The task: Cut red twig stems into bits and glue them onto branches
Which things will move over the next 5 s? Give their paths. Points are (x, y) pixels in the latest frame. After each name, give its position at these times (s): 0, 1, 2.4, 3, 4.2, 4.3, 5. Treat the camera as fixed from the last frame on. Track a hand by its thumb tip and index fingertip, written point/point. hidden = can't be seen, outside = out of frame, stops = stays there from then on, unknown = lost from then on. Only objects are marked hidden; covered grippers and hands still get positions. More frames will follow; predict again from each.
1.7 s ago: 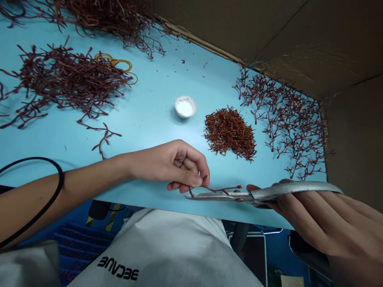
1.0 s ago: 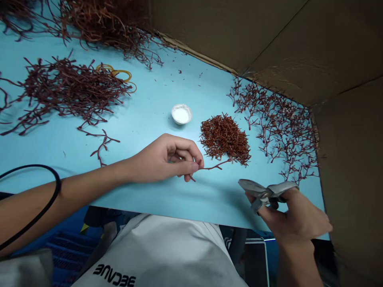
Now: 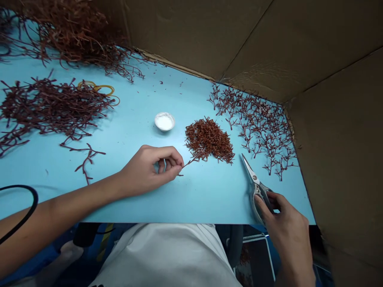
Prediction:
grey-handled scissors: (259, 190) (246, 172) (245, 162) stops
forked red twig branch: (188, 163) (188, 166) (192, 145) (165, 117) (165, 113) (165, 114) (164, 120)
left hand: (178, 166)/(180, 170) (181, 168)/(180, 171) (187, 142)/(188, 136) (154, 110)/(156, 115) (154, 109)/(152, 116) (154, 110)/(153, 116) (158, 116)/(150, 123)
right hand: (255, 192)/(261, 195) (244, 171)/(248, 175) (190, 149)/(185, 154) (177, 119)/(174, 121) (176, 113)/(175, 115) (177, 113)/(175, 115) (174, 119)/(172, 121)

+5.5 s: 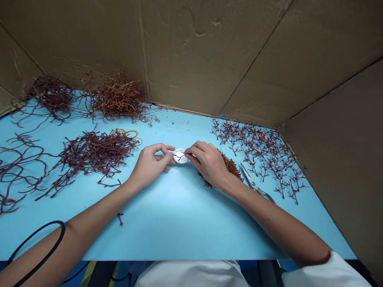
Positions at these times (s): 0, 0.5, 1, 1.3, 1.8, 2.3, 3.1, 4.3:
right hand: (186, 153)/(185, 155) (191, 151)/(188, 151) (184, 155)/(185, 156) (183, 156)/(184, 158) (192, 152)/(192, 153) (192, 154)/(191, 155) (195, 153)/(193, 154) (193, 156)/(192, 157)

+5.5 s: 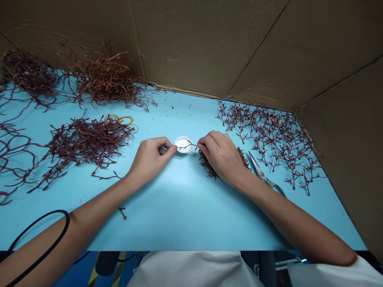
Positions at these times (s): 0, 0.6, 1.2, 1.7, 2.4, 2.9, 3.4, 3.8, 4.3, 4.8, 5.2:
forked red twig branch: (188, 145) (187, 146) (193, 152) (256, 148) (252, 154) (240, 164) (235, 167) (234, 167) (231, 168) (229, 170) (232, 165)
left hand: (176, 147)/(173, 154) (175, 147)/(172, 155) (179, 144)/(177, 152) (211, 178)/(208, 175) (220, 169)/(217, 172) (222, 168)/(221, 171) (220, 168)/(220, 171) (221, 170)/(221, 171) (220, 170)/(225, 175) (221, 169)/(222, 173) (219, 165)/(218, 166)
right hand: (197, 145)/(198, 147) (197, 146)/(197, 148) (204, 157)/(205, 160) (262, 150)/(252, 155) (258, 161)/(249, 163) (244, 168)/(240, 172) (239, 170)/(236, 172) (236, 171)/(235, 173) (237, 172)/(234, 173) (238, 170)/(232, 171) (246, 163)/(235, 164)

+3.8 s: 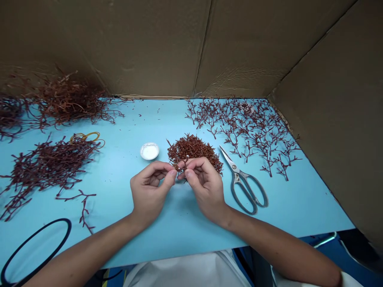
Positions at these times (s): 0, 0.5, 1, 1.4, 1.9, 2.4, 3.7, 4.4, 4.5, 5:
forked red twig branch: (184, 166) (183, 167) (182, 169) (184, 165) (178, 165) (174, 166) (177, 168) stops
small red twig bit: (178, 171) (178, 171) (178, 172) (176, 169) (167, 160) (164, 157) (163, 157) (165, 157) (166, 158) (169, 160)
left hand: (175, 171)/(174, 172) (175, 171)/(177, 176) (176, 170)/(178, 174) (174, 166)/(173, 167) (170, 158)/(168, 160) (167, 158)/(167, 160) (170, 160)/(168, 163) stops
right hand: (185, 170)/(187, 172) (185, 171)/(186, 172) (185, 169)/(186, 170) (189, 161)/(189, 163) (186, 162)/(182, 165) (180, 166)/(179, 171) (180, 167)/(179, 173) (180, 166)/(178, 166) stops

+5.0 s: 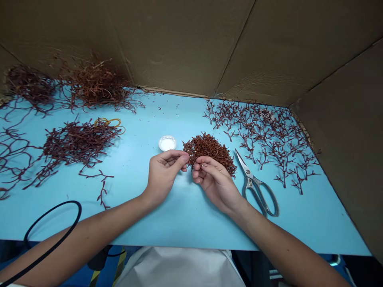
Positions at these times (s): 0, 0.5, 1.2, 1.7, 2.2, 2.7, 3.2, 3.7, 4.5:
forked red twig branch: (200, 165) (199, 165) (207, 165) (207, 168) (205, 167) (205, 168) (208, 165) (206, 167) (205, 167)
small red twig bit: (189, 155) (190, 157) (197, 165) stops
left hand: (192, 156)/(188, 156) (193, 157)/(190, 158) (200, 165)/(195, 164) (199, 167)/(196, 167) (198, 167)/(196, 169) (197, 169)/(197, 170) (198, 169)/(197, 155) (195, 168)/(197, 164) (190, 172)/(202, 173)
right hand: (200, 164)/(197, 160) (198, 164)/(198, 159) (201, 164)/(204, 168) (201, 166)/(203, 169) (200, 167)/(201, 169) (200, 167)/(201, 169) (203, 165)/(205, 166) (200, 167)/(200, 168) (201, 169)/(203, 173)

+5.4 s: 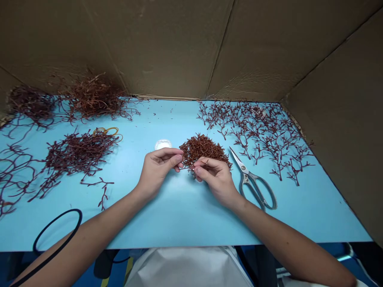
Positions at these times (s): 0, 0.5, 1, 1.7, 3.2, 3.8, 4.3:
forked red twig branch: (197, 167) (198, 170) (199, 171) (199, 173) (197, 177) (197, 181) (197, 181)
small red twig bit: (183, 158) (190, 166) (190, 168) (192, 170) (187, 168) (189, 170) (189, 171)
left hand: (186, 156)/(184, 154) (191, 164)/(191, 165) (189, 165)/(189, 165) (191, 169)/(192, 168) (187, 165)/(184, 170) (188, 167)/(186, 171) (188, 168)/(187, 171)
right hand: (193, 167)/(193, 170) (195, 171)/(196, 177) (194, 173)/(196, 178) (193, 174)/(196, 179) (199, 164)/(202, 150) (194, 168)/(198, 155) (196, 168)/(197, 160)

